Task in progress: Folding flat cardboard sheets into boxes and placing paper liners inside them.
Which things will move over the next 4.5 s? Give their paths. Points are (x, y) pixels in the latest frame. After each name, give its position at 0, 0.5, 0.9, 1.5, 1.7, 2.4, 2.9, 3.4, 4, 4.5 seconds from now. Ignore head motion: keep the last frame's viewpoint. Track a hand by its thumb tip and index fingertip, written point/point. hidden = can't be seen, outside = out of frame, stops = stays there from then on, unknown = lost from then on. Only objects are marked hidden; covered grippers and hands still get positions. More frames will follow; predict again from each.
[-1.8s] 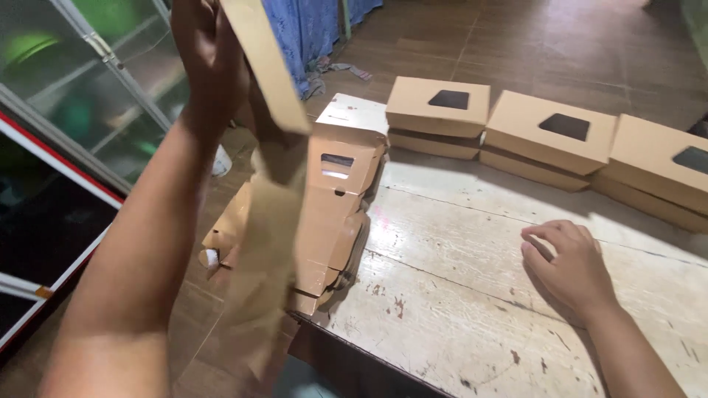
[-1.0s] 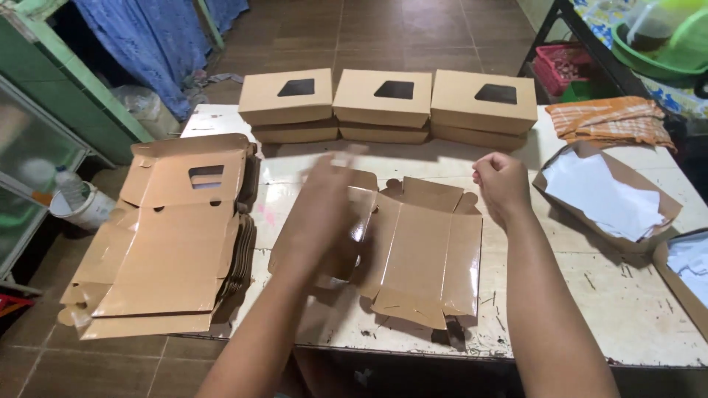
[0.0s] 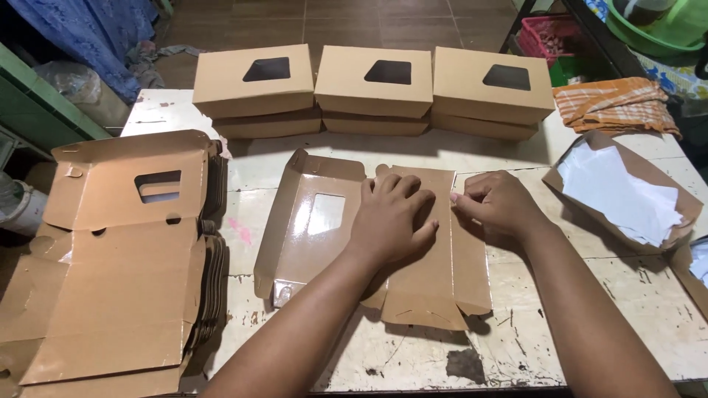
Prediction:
flat brown cardboard box blank with window: (378, 241) (377, 240) (377, 239) (378, 241) (380, 240) (393, 236) (393, 239) (392, 238) (392, 240) (401, 240)
left hand: (434, 222)/(431, 201) (430, 219)/(429, 198) (429, 218)/(428, 196) (428, 214)/(431, 201) (421, 212)/(424, 198) (409, 209)/(407, 194) (406, 196)/(406, 191) (406, 195)/(405, 192) (405, 196)/(406, 193) (406, 204)/(412, 195)
right hand: (455, 198)/(474, 218) (447, 188)/(468, 215) (449, 187)/(461, 207) (467, 192)/(452, 175) (471, 194)/(453, 167) (459, 192)/(458, 185) (442, 220)/(446, 225) (443, 220)/(447, 225) (439, 226)/(442, 222) (462, 199)/(448, 176)

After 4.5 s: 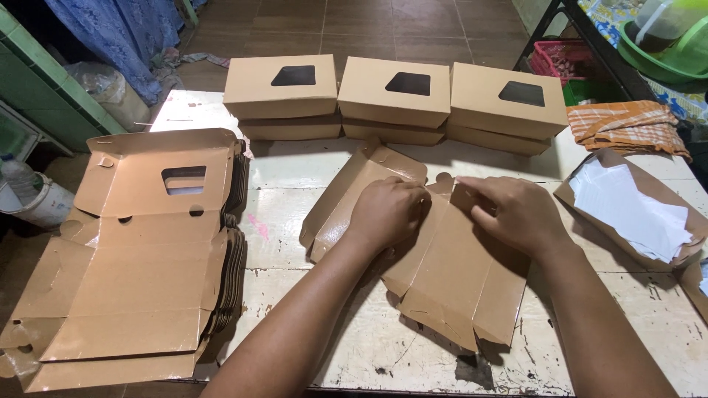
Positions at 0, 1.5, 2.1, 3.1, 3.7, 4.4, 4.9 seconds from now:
flat brown cardboard box blank with window: (413, 243) (421, 256) (423, 259) (429, 264) (425, 282) stops
left hand: (419, 209)/(425, 201) (418, 203)/(412, 183) (418, 208)/(417, 186) (423, 214)/(419, 171) (428, 213)/(429, 193) (430, 215)/(428, 208) (432, 214)/(429, 209)
right hand: (475, 206)/(462, 183) (449, 229)/(445, 220) (448, 236)/(446, 224) (477, 198)/(469, 184) (452, 218)/(455, 218) (441, 223)/(449, 220) (442, 221)/(430, 202)

